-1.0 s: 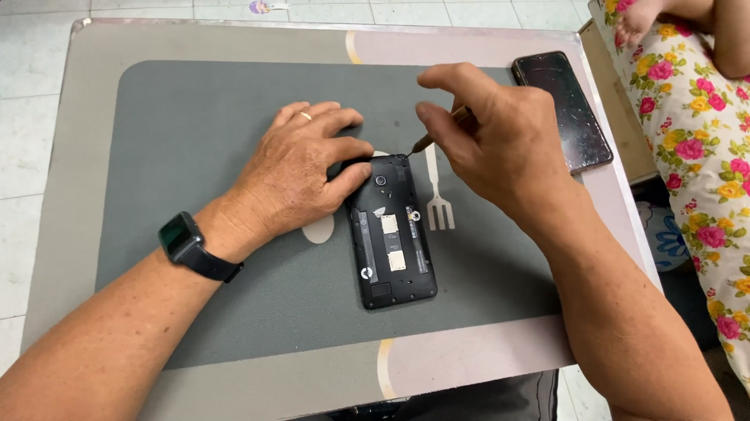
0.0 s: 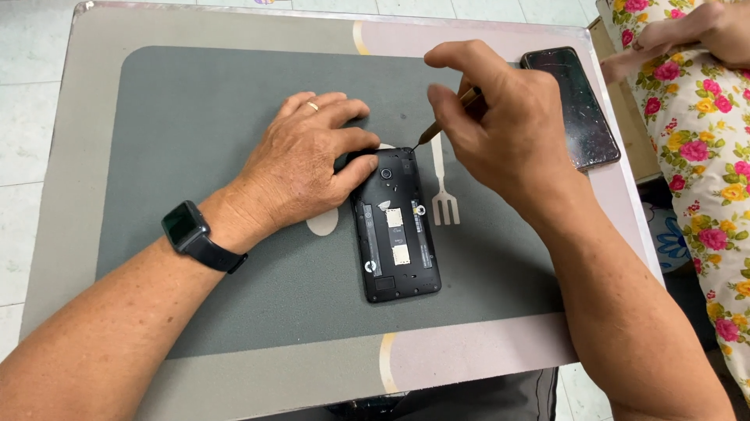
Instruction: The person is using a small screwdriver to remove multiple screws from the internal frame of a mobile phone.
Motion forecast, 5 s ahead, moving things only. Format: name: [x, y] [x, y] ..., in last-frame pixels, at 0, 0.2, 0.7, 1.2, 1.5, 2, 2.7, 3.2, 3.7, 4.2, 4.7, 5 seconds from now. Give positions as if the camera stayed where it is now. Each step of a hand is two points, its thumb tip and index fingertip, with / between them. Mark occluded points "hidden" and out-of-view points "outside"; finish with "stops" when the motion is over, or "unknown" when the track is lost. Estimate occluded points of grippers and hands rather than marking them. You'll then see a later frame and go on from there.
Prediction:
small brown precision screwdriver: [462, 102] [462, 101] [464, 104] [457, 116] [458, 114] [456, 117] [462, 117] [461, 119] [446, 97] [448, 107] [454, 106] [471, 128]
right hand: [440, 90]/[434, 64] [448, 93]/[428, 61] [433, 91]/[433, 65] [434, 109]/[422, 80] [452, 112]/[427, 70] [461, 122]/[420, 75] [434, 107]/[431, 80] [448, 103]/[433, 78] [419, 82]/[419, 56] [421, 91]/[425, 68] [446, 102]/[422, 61] [465, 112]/[428, 86]

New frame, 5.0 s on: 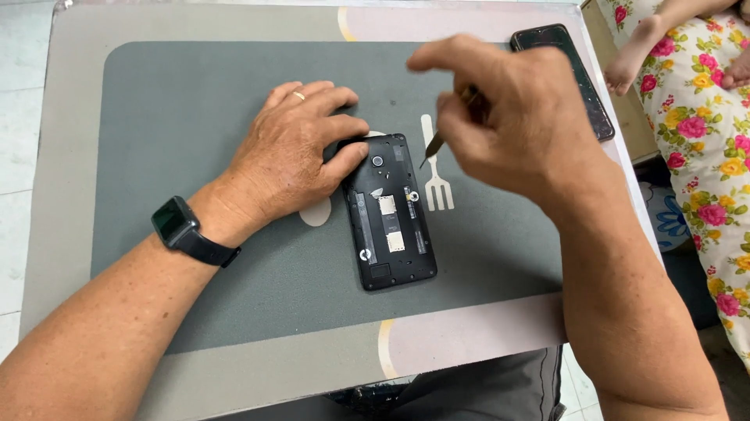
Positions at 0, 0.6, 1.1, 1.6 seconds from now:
small brown precision screwdriver: [459, 109] [442, 122] [441, 123] [449, 130]
right hand: [453, 93]/[414, 68] [442, 115]/[397, 96] [435, 114]/[398, 99] [426, 128]/[410, 115]

